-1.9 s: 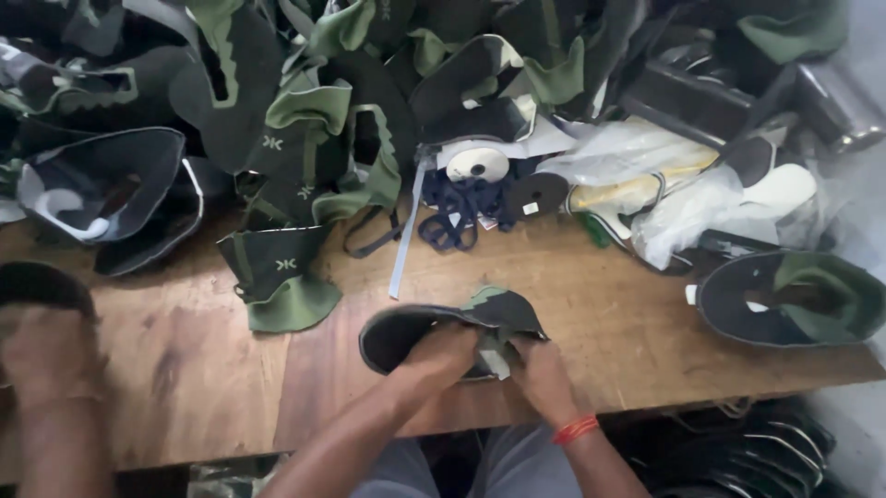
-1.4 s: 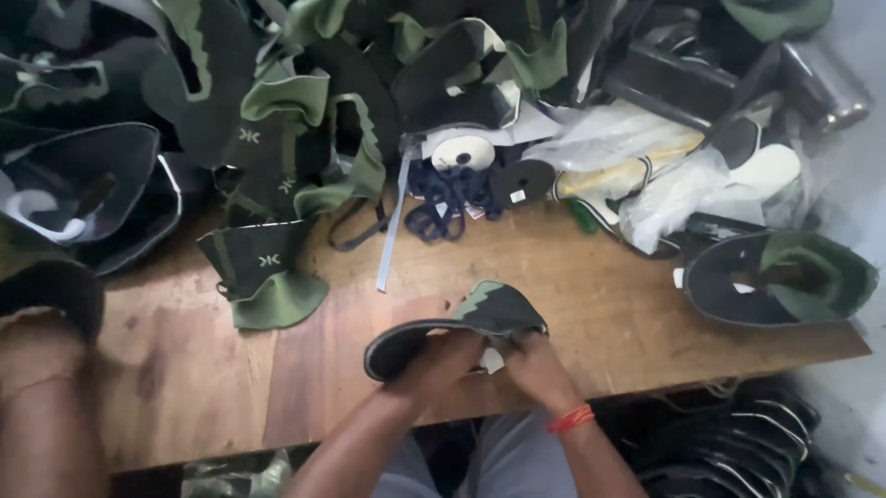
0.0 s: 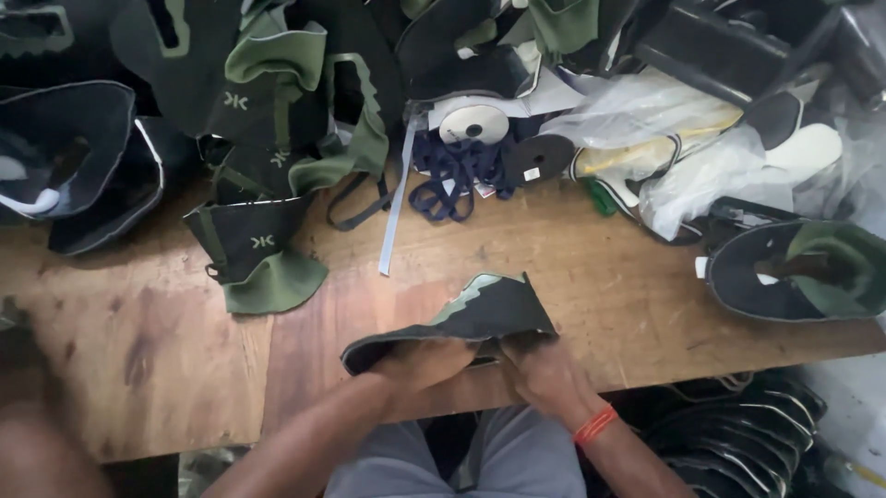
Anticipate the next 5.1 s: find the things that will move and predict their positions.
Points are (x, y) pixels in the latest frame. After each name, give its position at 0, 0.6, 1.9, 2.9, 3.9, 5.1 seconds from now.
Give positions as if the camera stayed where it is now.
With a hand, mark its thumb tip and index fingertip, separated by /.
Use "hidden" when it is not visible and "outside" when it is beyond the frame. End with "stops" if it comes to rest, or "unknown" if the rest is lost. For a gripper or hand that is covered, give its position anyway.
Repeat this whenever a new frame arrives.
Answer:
black and green shoe upper: (464, 315) (464, 346) (474, 326) (496, 338) (541, 312) (534, 314)
left hand: (474, 340)/(483, 324) (468, 369)/(478, 334) (471, 380)/(468, 364) (493, 352)/(481, 313) (486, 326)/(480, 321) (485, 354)/(489, 341)
right hand: (504, 363)/(502, 340) (493, 396)/(502, 365) (494, 347)/(490, 329) (505, 390)/(499, 360) (512, 329)/(519, 297) (522, 331)/(508, 309)

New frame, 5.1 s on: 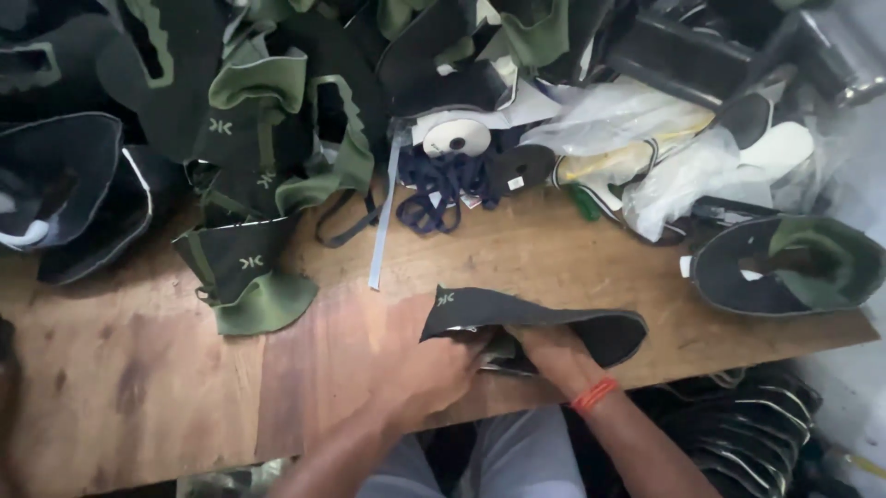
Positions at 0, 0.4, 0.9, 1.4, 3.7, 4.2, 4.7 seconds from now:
black and green shoe upper: (529, 318) (532, 334) (537, 334) (529, 335) (523, 415) (525, 425) (516, 427)
left hand: (481, 359)/(485, 346) (477, 370)/(490, 330) (496, 391)/(503, 350) (520, 432)/(498, 355) (443, 380)/(473, 375) (439, 388)/(465, 379) (428, 380)/(447, 376)
right hand: (518, 335)/(503, 315) (515, 344)/(517, 326) (529, 363)/(512, 327) (525, 381)/(500, 361) unknown

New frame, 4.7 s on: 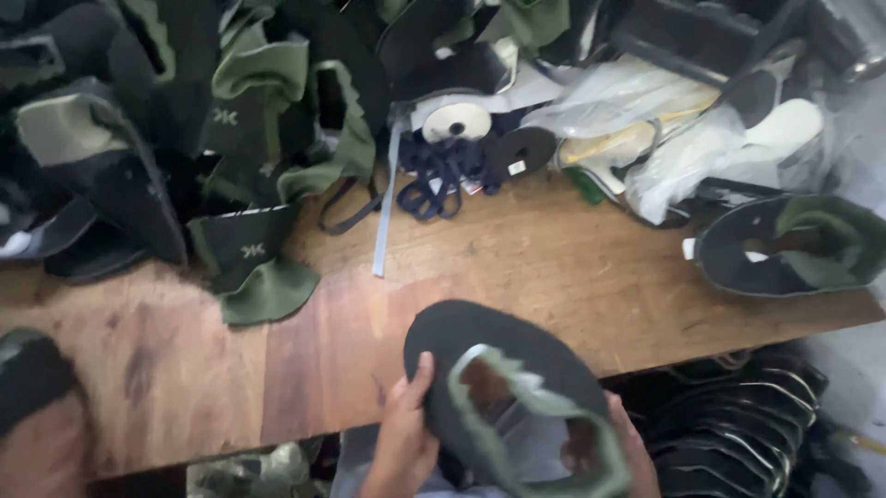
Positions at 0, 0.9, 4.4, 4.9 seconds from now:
black and green shoe upper: (512, 401) (810, 230) (784, 241) (784, 241)
black and green shoe upper: (252, 104) (252, 104) (463, 349) (491, 367)
left hand: (425, 359)/(444, 355) (442, 350)/(456, 356) (478, 446)/(504, 426) unknown
right hand: (616, 455)/(581, 441) (786, 290)/(778, 296) (586, 377)/(550, 352) (577, 346)/(573, 345)

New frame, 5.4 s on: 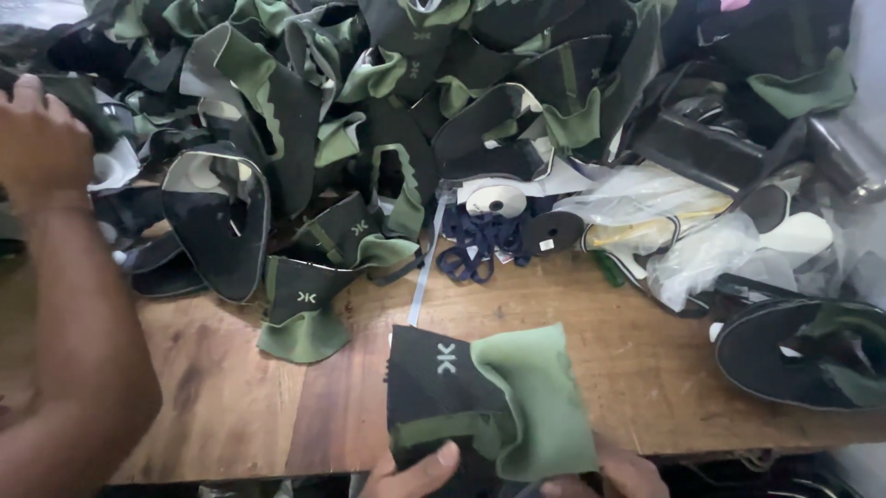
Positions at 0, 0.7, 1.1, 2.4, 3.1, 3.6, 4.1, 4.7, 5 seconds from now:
black and green shoe upper: (485, 408) (497, 335) (528, 340) (534, 326) (539, 352) (549, 382) (549, 371) (506, 337) (512, 366)
right hand: (567, 479)/(555, 438) (502, 401)/(497, 361) (524, 391)/(528, 360) (516, 358)/(523, 353) (526, 377)/(516, 373) (538, 396)/(531, 369) (529, 394)/(525, 384) (528, 410)/(519, 383) (515, 383)/(509, 350)

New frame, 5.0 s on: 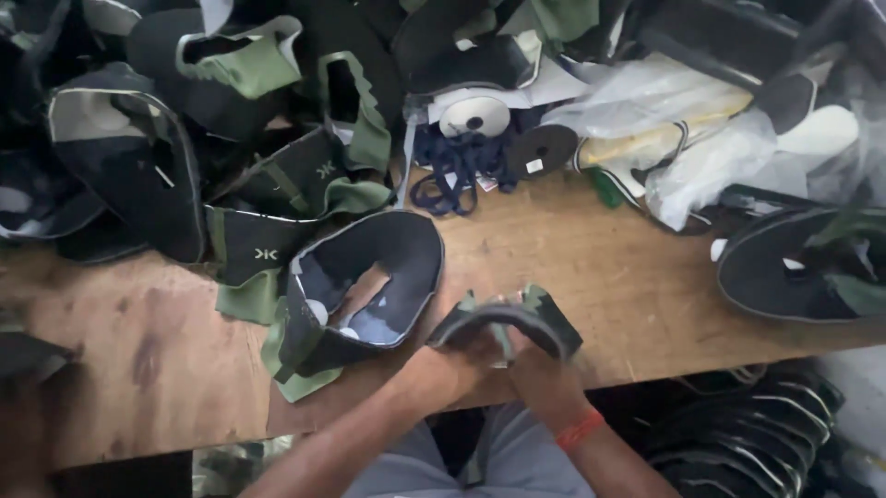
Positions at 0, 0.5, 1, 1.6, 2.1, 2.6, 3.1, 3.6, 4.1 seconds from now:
black and green shoe upper: (505, 318) (507, 295) (516, 295) (510, 315) (505, 306) (521, 314) (520, 342) (532, 327) (541, 313)
left hand: (482, 369)/(494, 345) (499, 341)/(498, 318) (502, 333)/(509, 313) (477, 362)/(495, 341) (485, 343)/(498, 317) (491, 364)/(506, 340) (497, 368)/(513, 340) (493, 389)/(499, 369) (547, 393)/(542, 385)
right hand: (509, 339)/(502, 305) (529, 351)/(528, 338) (529, 351)/(527, 334) (530, 363)/(528, 344) (525, 357)/(519, 338) (528, 365)/(523, 323) (522, 376)/(508, 330) (538, 350)/(530, 324) (519, 347)/(519, 324)

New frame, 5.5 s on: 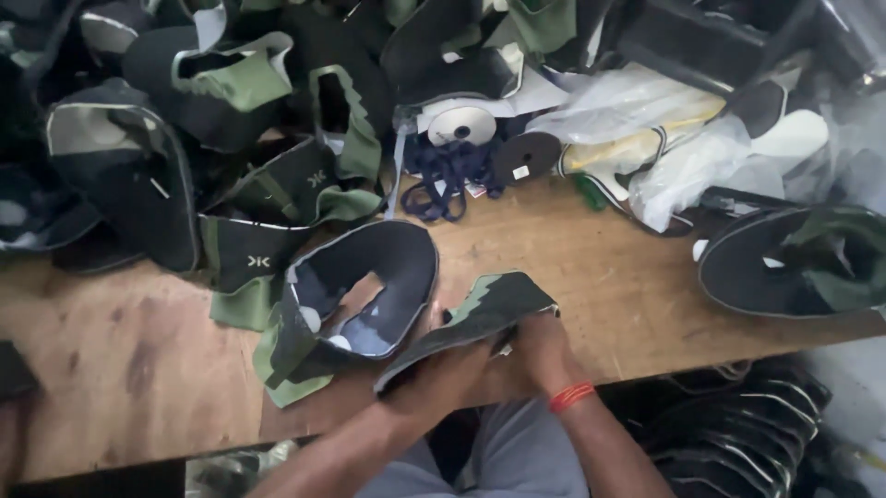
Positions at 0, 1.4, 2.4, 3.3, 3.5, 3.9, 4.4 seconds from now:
black and green shoe upper: (478, 321) (479, 310) (474, 318) (485, 299) (484, 307) (491, 295) (486, 295)
left hand: (491, 328)/(497, 296) (476, 325)/(482, 299) (470, 331)/(474, 303) (475, 321)/(479, 295) (471, 321)/(472, 286) (480, 323)/(485, 289) (476, 344)/(479, 308)
right hand: (519, 329)/(519, 322) (525, 342)/(520, 324) (518, 346)/(506, 323) (526, 350)/(518, 327) (509, 365)/(515, 329) (510, 386)/(497, 326) (505, 359)/(502, 326)

